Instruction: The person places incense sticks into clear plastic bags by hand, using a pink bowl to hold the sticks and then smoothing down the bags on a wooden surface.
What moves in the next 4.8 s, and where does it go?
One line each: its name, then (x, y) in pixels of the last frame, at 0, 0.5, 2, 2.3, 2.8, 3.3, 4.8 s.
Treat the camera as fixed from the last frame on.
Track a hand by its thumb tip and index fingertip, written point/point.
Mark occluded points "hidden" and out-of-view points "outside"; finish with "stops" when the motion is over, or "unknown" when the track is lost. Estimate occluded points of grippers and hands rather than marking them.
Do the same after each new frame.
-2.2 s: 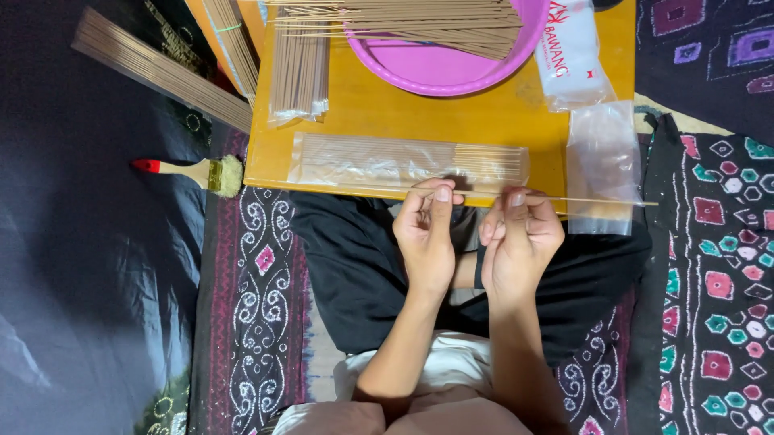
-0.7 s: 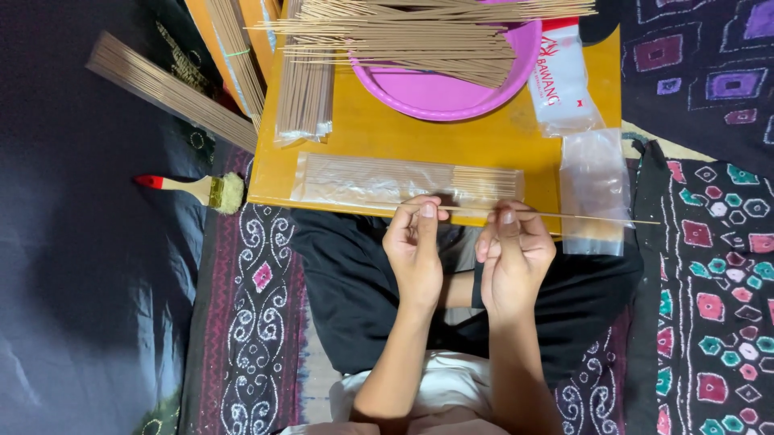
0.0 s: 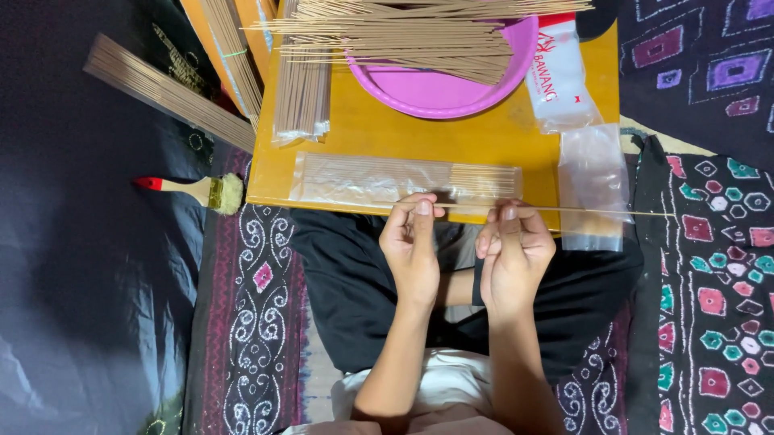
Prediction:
thin brown incense stick: (527, 208) (539, 214) (506, 201) (495, 203) (481, 200) (463, 200) (417, 198)
left hand: (426, 200)/(438, 197) (422, 198)/(435, 200) (414, 194)/(421, 191) (416, 195)/(423, 190) (422, 195)/(428, 191) stops
right hand: (514, 208)/(505, 206) (528, 208)/(511, 210) (536, 203)/(520, 200) (534, 205)/(521, 202) (541, 203)/(529, 198) stops

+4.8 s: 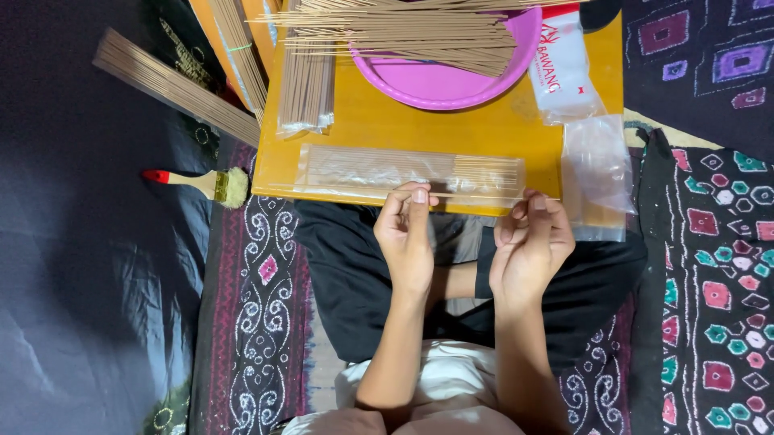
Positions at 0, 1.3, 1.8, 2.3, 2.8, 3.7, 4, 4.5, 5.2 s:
thin brown incense stick: (418, 193) (408, 192) (414, 194) (427, 193) (441, 193) (460, 193) (467, 192) (486, 196) (504, 195)
right hand: (544, 200)/(534, 196) (522, 199)/(509, 200) (541, 199)/(520, 199) (537, 195)/(525, 192) (550, 193)/(532, 190) (565, 193)/(547, 194) (558, 192)/(541, 194) (571, 191)/(550, 200) (558, 189)/(537, 191)

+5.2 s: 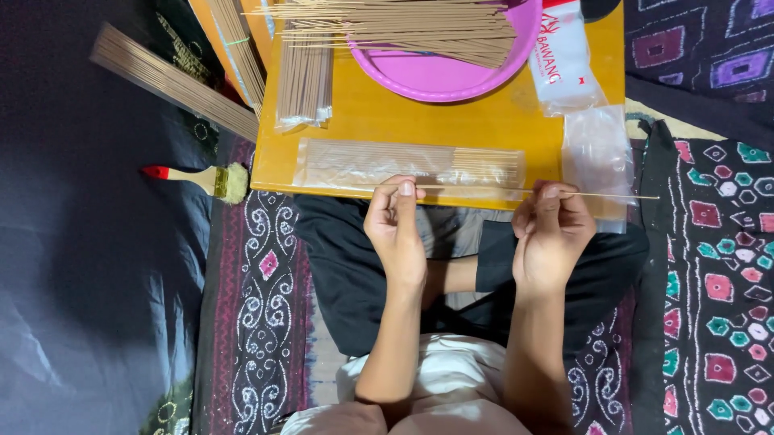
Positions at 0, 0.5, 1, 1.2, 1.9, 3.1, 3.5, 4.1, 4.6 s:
thin brown incense stick: (504, 190) (512, 193) (646, 196) (671, 204) (677, 202) (588, 185) (576, 184) (559, 181) (555, 178)
left hand: (409, 183)/(416, 179) (436, 186)/(443, 181) (418, 182)/(421, 173) (416, 176)/(414, 168) (442, 185)/(441, 171) (436, 182)/(443, 179) (433, 186)/(445, 181) stops
right hand: (559, 183)/(538, 186) (531, 187)/(516, 187) (608, 179)/(588, 186) (650, 187)/(629, 194) (641, 186)/(625, 193) (552, 178)/(538, 179) (545, 174)/(528, 183) (597, 175)/(573, 179) (584, 175)/(562, 178)

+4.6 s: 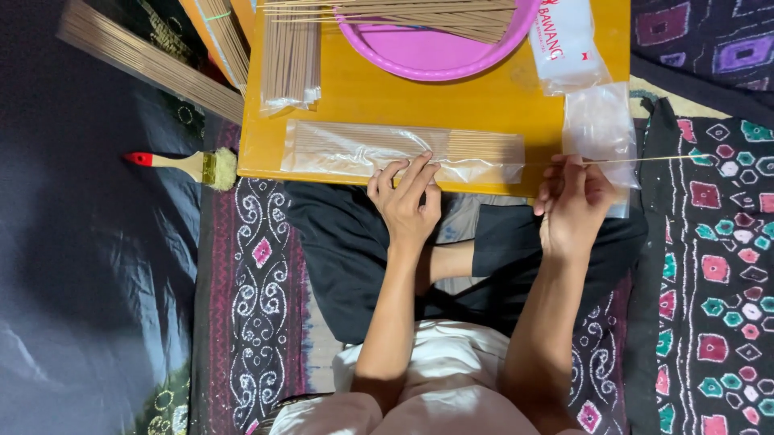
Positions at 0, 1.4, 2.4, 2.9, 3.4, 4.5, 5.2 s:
thin brown incense stick: (553, 162) (520, 166) (488, 163) (467, 164) (460, 163) (424, 161) (388, 160)
right hand: (582, 159)/(560, 161) (574, 161)/(557, 172) (567, 159)/(542, 160) (552, 159)/(533, 162) (576, 159)/(549, 161) (567, 158)/(543, 161) (545, 159)/(522, 162)

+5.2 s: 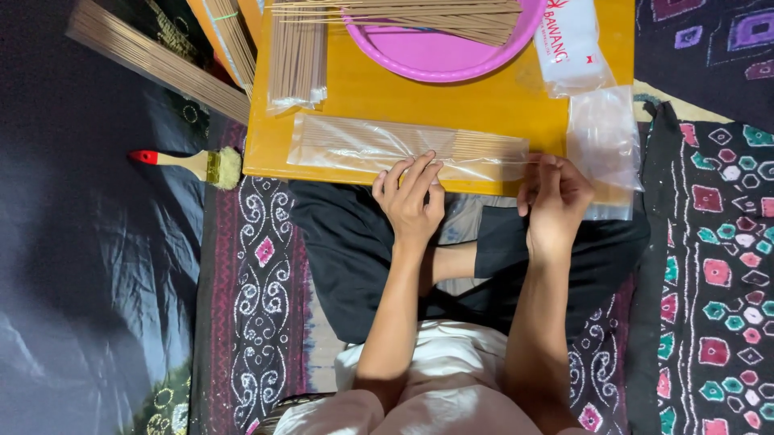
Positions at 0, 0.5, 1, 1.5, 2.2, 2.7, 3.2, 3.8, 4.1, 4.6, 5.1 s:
thin brown incense stick: (394, 158) (382, 158) (374, 158) hidden hidden hidden hidden hidden hidden hidden hidden
left hand: (431, 172)/(443, 164) (429, 171)/(442, 163) (429, 171)/(442, 163) (431, 171)/(441, 163) (427, 171)/(435, 164) (367, 163)/(364, 153) (365, 161)/(363, 153) (399, 151)/(399, 124) (409, 158)/(403, 119) (400, 161)/(382, 115) (395, 146)/(379, 110)
right hand: (552, 159)/(529, 161) (549, 161)/(529, 157) (531, 162)/(514, 159) (524, 163)/(510, 162) (527, 160)/(532, 145) (532, 154)/(535, 146) (466, 158)/(472, 141) (429, 154)/(451, 124) (429, 153)/(449, 125) (446, 158)/(463, 125) (429, 136)/(439, 107)

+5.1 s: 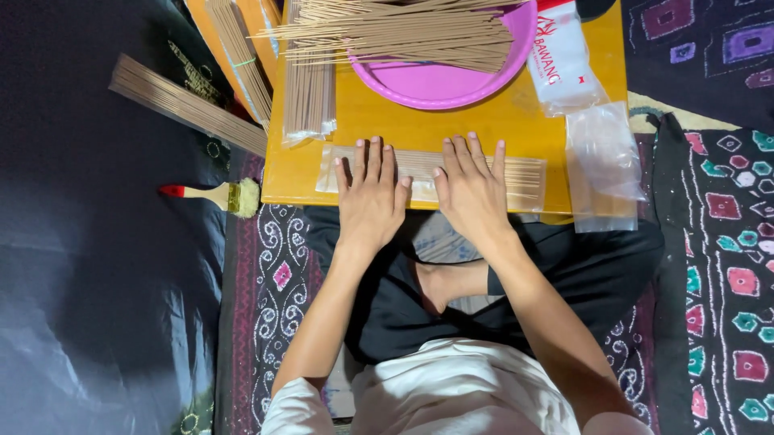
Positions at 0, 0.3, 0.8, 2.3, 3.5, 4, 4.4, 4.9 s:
thin brown incense stick: hidden hidden hidden hidden (460, 208) (452, 203) (450, 206) (478, 205)
left hand: (406, 180)/(389, 147) (399, 174)/(379, 140) (399, 172)/(381, 137) (429, 57)/(446, 35) (446, 211)/(440, 199) (471, 206)/(466, 196) (482, 210)/(476, 199) (464, 205)/(466, 197)
right hand: (438, 168)/(446, 140) (438, 170)/(442, 136) (452, 168)/(465, 144) (505, 30)/(500, 24) (505, 215)/(497, 198) (505, 206)/(497, 198) (516, 203)/(505, 208) (518, 202)/(506, 205)

